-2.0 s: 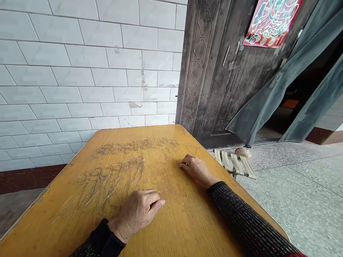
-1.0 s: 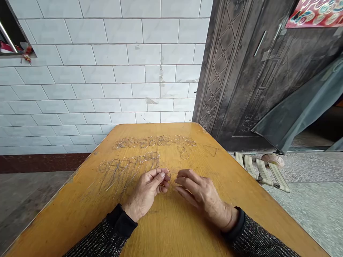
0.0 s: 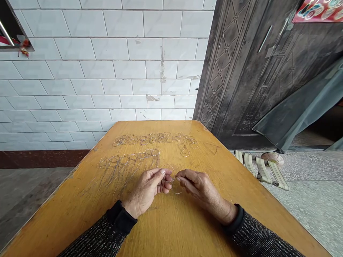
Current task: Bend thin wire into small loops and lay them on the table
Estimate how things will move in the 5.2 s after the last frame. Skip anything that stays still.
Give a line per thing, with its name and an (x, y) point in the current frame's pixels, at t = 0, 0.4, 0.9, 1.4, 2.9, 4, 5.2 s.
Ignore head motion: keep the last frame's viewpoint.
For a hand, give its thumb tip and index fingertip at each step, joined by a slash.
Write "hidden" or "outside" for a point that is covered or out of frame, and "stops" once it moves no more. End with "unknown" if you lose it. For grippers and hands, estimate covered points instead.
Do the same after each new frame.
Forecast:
thin metal wire: (175, 179) (175, 179) (174, 179) (171, 180) (163, 171) (167, 177) (166, 180)
left hand: (166, 170)/(172, 174) (168, 172)/(172, 174) (175, 182)/(174, 181) (166, 173)/(165, 172) (161, 168)/(159, 167) (166, 167)/(167, 173) (168, 170)/(169, 171)
right hand: (179, 178)/(177, 182) (179, 178)/(178, 183) (179, 179)/(177, 184) (182, 178)/(183, 180) (187, 172)/(187, 168) (177, 189)/(175, 193) (183, 179)/(176, 178)

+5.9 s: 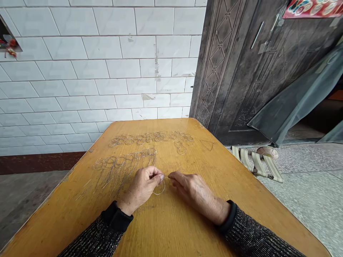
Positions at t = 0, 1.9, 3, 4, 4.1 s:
thin metal wire: (162, 183) (156, 166) (176, 161) (183, 163) (184, 163)
left hand: (164, 174)/(163, 182) (166, 171)/(172, 177) (175, 183)/(173, 194) (176, 186)/(176, 197) (176, 187)/(176, 199)
right hand: (174, 182)/(171, 181) (167, 181)/(167, 193) (180, 164)/(181, 171) (186, 159)/(186, 165) (186, 159)/(186, 165)

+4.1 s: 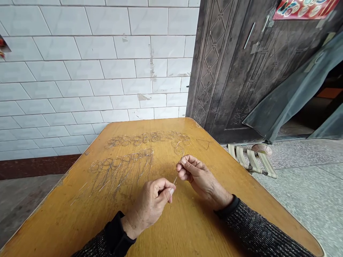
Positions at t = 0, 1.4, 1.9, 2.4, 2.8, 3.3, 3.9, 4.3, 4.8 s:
thin metal wire: (180, 163) (151, 166) stops
thin metal wire: hidden hidden hidden hidden hidden hidden (186, 143) (188, 145) (178, 159)
left hand: (173, 187)/(172, 199) (187, 222)/(177, 224) (183, 216)/(175, 221) (182, 214)/(177, 219) (182, 214)/(177, 219) (182, 212)/(177, 219) (177, 204)/(174, 212) (177, 204)/(174, 213) (160, 172)/(166, 174)
right hand: (182, 160)/(182, 165) (156, 159)/(156, 162) (179, 146)/(180, 151) (181, 154)/(178, 156) (184, 154)/(183, 156) (187, 150)/(186, 153) (189, 145)/(189, 149) (191, 146)/(191, 150) (181, 153)/(182, 158)

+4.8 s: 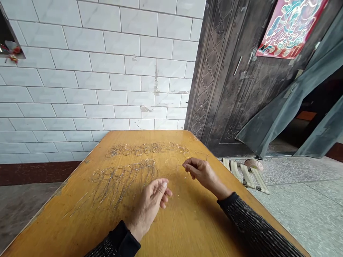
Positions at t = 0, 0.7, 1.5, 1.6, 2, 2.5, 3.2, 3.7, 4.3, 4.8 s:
thin metal wire: (181, 170) (174, 192) (178, 188) (178, 188) (174, 187) (172, 186) (168, 180) (167, 185) stops
left hand: (166, 182)/(171, 185) (162, 178)/(164, 179) (164, 179)/(166, 181) (164, 180)/(166, 181) (167, 181)/(169, 182) (169, 186)/(169, 191) (156, 174)/(153, 176) (164, 180)/(165, 182) (165, 180)/(167, 180) (162, 179)/(164, 183)
right hand: (185, 164)/(185, 170) (181, 178)/(177, 190) (190, 173)/(192, 174) (186, 170)/(186, 176) (176, 183)/(178, 189) (175, 184)/(178, 188) (182, 175)/(187, 178) (171, 189)/(170, 188) (171, 195)/(174, 197) (173, 193)/(176, 198)

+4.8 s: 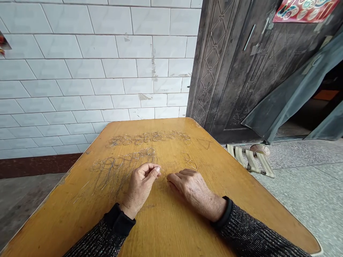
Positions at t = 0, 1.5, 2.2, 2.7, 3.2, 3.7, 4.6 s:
thin metal wire: (163, 176) (166, 170) (163, 182) (162, 184) (161, 183) (162, 180) (163, 176)
left hand: (159, 168)/(161, 171) (162, 170)/(164, 176) (164, 173)/(162, 183) (163, 174)/(160, 182) (162, 173)/(160, 182) (161, 172)/(158, 181) (158, 172)/(156, 180)
right hand: (171, 181)/(175, 186) (179, 169)/(175, 169) (174, 176)/(174, 180) (175, 176)/(172, 177) (178, 175)/(174, 175) (184, 171)/(178, 172) (193, 175)/(182, 174)

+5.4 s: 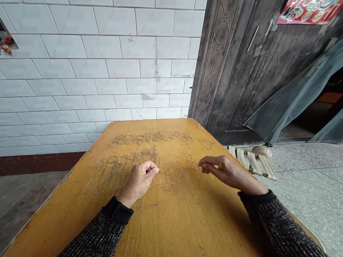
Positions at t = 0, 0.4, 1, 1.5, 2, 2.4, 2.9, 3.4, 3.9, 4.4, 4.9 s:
thin metal wire: (163, 173) (176, 183) (176, 171) (171, 171) (152, 164) (149, 164) (158, 159) stops
thin metal wire: (191, 161) (191, 161) (191, 161) (191, 161) (191, 161) (191, 161) (191, 161) (191, 164) (174, 178) (174, 174) (173, 174)
left hand: (157, 169)/(156, 176) (168, 177)/(167, 184) (158, 163)/(162, 163) (157, 166)/(159, 163) (178, 203)/(186, 202) unknown
right hand: (203, 165)/(201, 169) (179, 184)/(180, 190) (178, 173)/(177, 178) (174, 170)/(178, 178) (159, 158)/(161, 161) (157, 162)/(157, 161) (200, 154)/(198, 157) (193, 164)/(191, 166) (177, 188)/(171, 192) (177, 177)/(177, 178) (177, 176)/(178, 181)

